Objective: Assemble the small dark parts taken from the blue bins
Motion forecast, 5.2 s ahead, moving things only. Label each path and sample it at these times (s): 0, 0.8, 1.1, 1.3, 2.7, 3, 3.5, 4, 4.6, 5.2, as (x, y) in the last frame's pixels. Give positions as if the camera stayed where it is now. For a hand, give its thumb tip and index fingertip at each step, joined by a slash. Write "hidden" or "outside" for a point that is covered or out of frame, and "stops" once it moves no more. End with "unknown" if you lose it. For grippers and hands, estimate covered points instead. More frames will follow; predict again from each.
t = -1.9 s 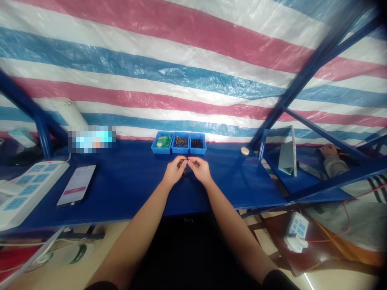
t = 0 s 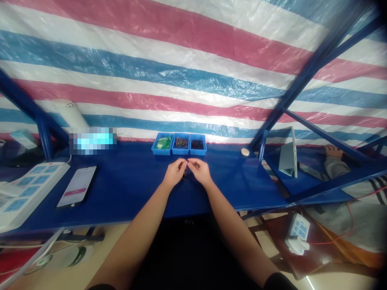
left hand: (186, 164)/(187, 164) (187, 165)/(187, 164) (187, 164)/(188, 164) (187, 164)/(188, 163) (182, 162)/(184, 161) (177, 159)/(178, 158) (184, 154)/(186, 154) (183, 159)/(186, 159) stops
right hand: (189, 164)/(188, 160) (190, 163)/(188, 160) (189, 163)/(188, 160) (189, 164)/(188, 160) (187, 153)/(185, 150) (186, 167)/(183, 165) (189, 163)/(187, 163) (189, 158)/(189, 158) (186, 160)/(185, 159) (188, 157)/(186, 156)

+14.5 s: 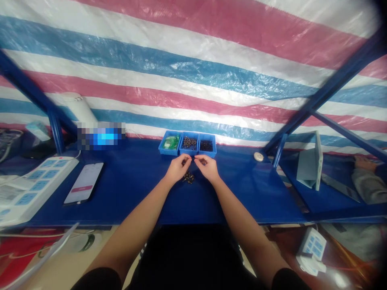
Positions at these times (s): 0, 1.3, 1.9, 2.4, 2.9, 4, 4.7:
pile of small dark and brass parts: (188, 177) (188, 177) (184, 171) (182, 167) (188, 165) (195, 167) (195, 167)
left hand: (191, 160)/(192, 160) (190, 160)/(191, 160) (200, 165)/(200, 163) (167, 149)/(169, 151) (180, 154)/(181, 155) (193, 160)/(194, 160) (192, 159)/(192, 159)
right hand: (197, 160)/(195, 157) (194, 171)/(191, 168) (203, 160)/(200, 160) (184, 174)/(183, 169) (187, 173)/(185, 173) (198, 158)/(195, 158) (197, 158)/(195, 157)

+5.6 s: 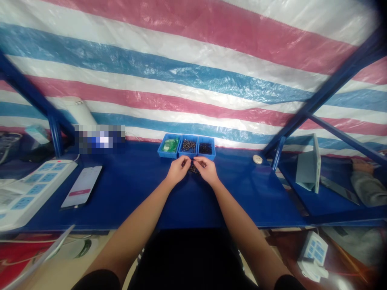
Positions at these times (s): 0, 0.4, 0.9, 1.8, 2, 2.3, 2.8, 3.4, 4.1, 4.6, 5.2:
right hand: (196, 162)/(194, 158) (196, 162)/(194, 158) (196, 161)/(195, 159) (197, 161)/(195, 159) (197, 161)/(195, 158) (196, 161)/(195, 159) (196, 162)/(195, 159) (197, 162)/(195, 159) (196, 162)/(195, 159) (196, 162)/(195, 159) (206, 154)/(206, 148)

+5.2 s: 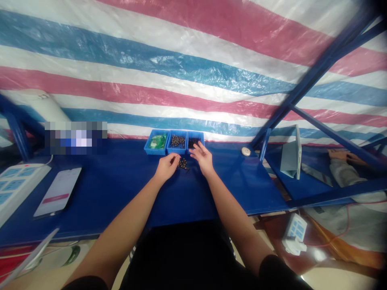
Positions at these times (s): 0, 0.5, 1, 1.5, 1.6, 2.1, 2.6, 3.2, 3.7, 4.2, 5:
right hand: (195, 150)/(195, 143) (191, 168)/(189, 168) (192, 165)/(191, 166) (189, 158)/(188, 159) (187, 158)/(186, 155) stops

